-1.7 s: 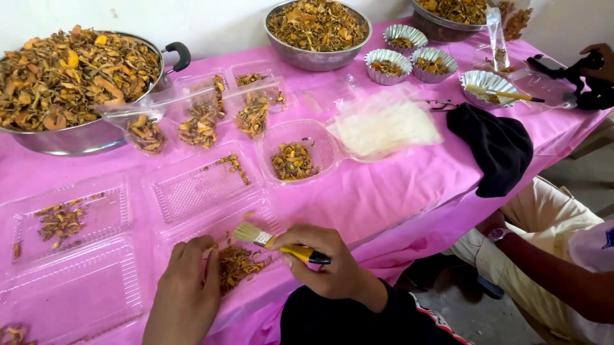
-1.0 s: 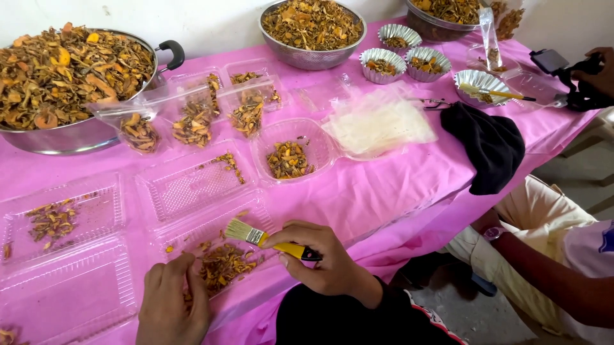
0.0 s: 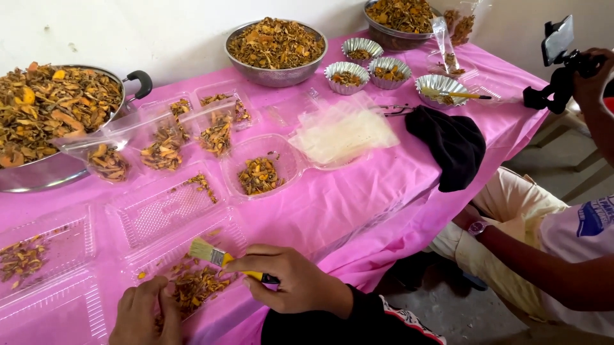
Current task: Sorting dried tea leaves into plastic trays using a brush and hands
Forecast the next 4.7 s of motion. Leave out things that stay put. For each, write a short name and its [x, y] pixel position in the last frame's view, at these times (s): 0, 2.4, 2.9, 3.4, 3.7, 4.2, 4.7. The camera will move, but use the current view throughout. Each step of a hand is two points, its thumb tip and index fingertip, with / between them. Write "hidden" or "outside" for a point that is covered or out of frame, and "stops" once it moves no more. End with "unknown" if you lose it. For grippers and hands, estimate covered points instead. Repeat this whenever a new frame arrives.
yellow-handled paintbrush: [233, 263] [242, 254] stops
smartphone in a black strap mount: [558, 40] [542, 94] [516, 172] [467, 190] [485, 191] [493, 188] [476, 193]
right hand: [243, 280]/[223, 270] [575, 126]/[586, 138] [611, 169]/[573, 172] [536, 178]/[552, 179] [506, 205]/[546, 174] [542, 186]/[491, 156] [514, 188]/[478, 154]

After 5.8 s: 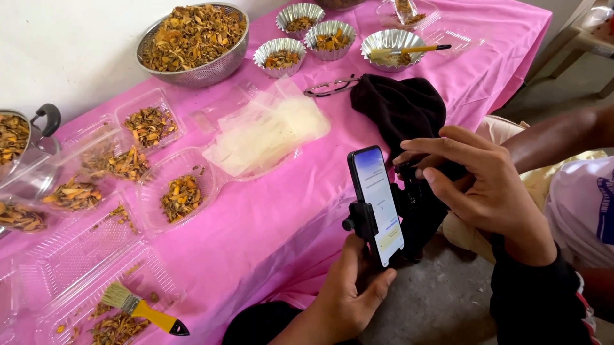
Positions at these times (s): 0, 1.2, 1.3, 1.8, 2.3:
left hand: [393, 273]/[387, 226] [401, 271]/[395, 230] [400, 270]/[394, 227] [342, 315]/[347, 291] outside
right hand: [426, 170]/[402, 146] [435, 150]/[414, 136] [434, 150]/[413, 137] [450, 164]/[426, 148] [302, 311]/[285, 307]

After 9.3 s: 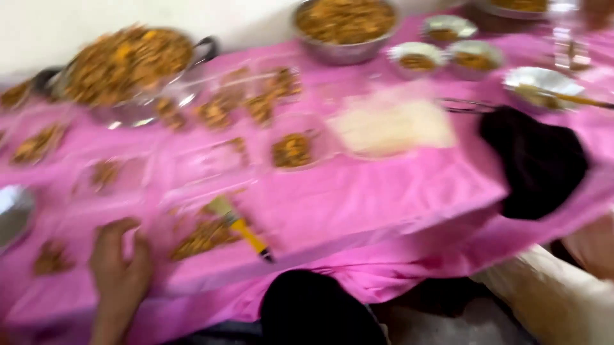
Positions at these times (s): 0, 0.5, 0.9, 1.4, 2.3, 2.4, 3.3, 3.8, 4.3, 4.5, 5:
yellow-handled paintbrush: [241, 227] [241, 227] [244, 241] [257, 233] [263, 236] [269, 232] [239, 257] [259, 244] [254, 262] [247, 261] [242, 236]
pinch of dried tea leaves: hidden hidden hidden [176, 248] [166, 240] [159, 241] [157, 241] [161, 244] [156, 246] [164, 250] [176, 253]
left hand: [139, 236]/[135, 224] [152, 270]/[160, 252] [174, 274]/[181, 242] [158, 271]/[172, 254] [155, 265]/[168, 253] [160, 243]/[163, 246] [154, 238]/[168, 243] [155, 240]/[171, 242] [150, 247]/[172, 244] [170, 253]/[180, 247] [184, 258]/[185, 250]

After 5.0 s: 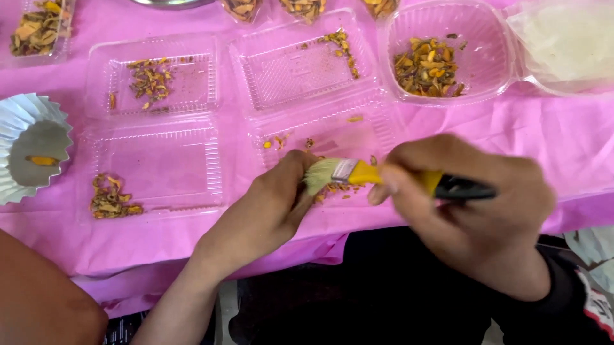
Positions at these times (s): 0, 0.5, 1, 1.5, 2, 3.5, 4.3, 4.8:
yellow-handled paintbrush: [395, 179] [403, 211] [385, 204] [434, 162] [434, 161] [328, 183] [415, 160] [419, 161]
pinch of dried tea leaves: [308, 176] [302, 172] [303, 177] [406, 65] hidden hidden hidden hidden
left hand: [321, 187]/[319, 175] [318, 185]/[305, 186] [317, 189]/[313, 188] [387, 75]/[395, 91] [402, 55]/[409, 69] [259, 222]/[281, 167] [266, 210]/[278, 154] [297, 208]/[301, 159]
right hand: [385, 165]/[390, 167] [405, 194]/[392, 196] [402, 198]/[390, 201] [463, 149]/[434, 152] [471, 147]/[440, 148] [327, 167]/[315, 172] [442, 137]/[415, 146] [444, 137]/[415, 148]

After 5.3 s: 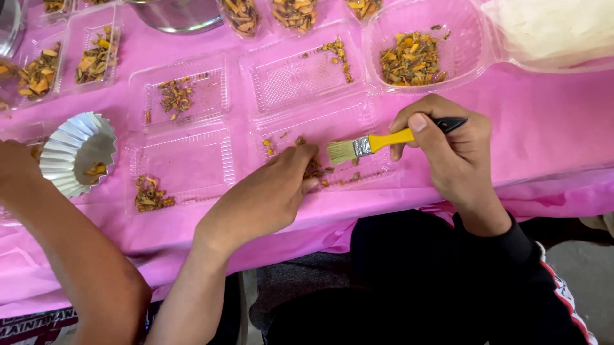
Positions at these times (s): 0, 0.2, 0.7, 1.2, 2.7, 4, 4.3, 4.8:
yellow-handled paintbrush: [395, 138] [394, 138] [398, 138] [352, 191] [378, 193] [367, 182] [376, 178] [364, 169]
small clump of dried tea leaves: [313, 167] [308, 168] [299, 154] [287, 150] [296, 162] [311, 170] [310, 176] [307, 175]
left hand: [308, 184]/[314, 167] [304, 184]/[303, 185] [295, 155]/[297, 165] [280, 142]/[287, 148] [287, 151]/[293, 155] [300, 200]/[308, 171] [305, 186]/[304, 178] [302, 185]/[302, 177]
right hand: [411, 115]/[391, 127] [412, 115]/[390, 128] [417, 114]/[395, 126] [398, 199]/[370, 182] [408, 208]/[382, 189] [354, 167]/[358, 164] [368, 149]/[377, 165] [373, 141]/[376, 155]

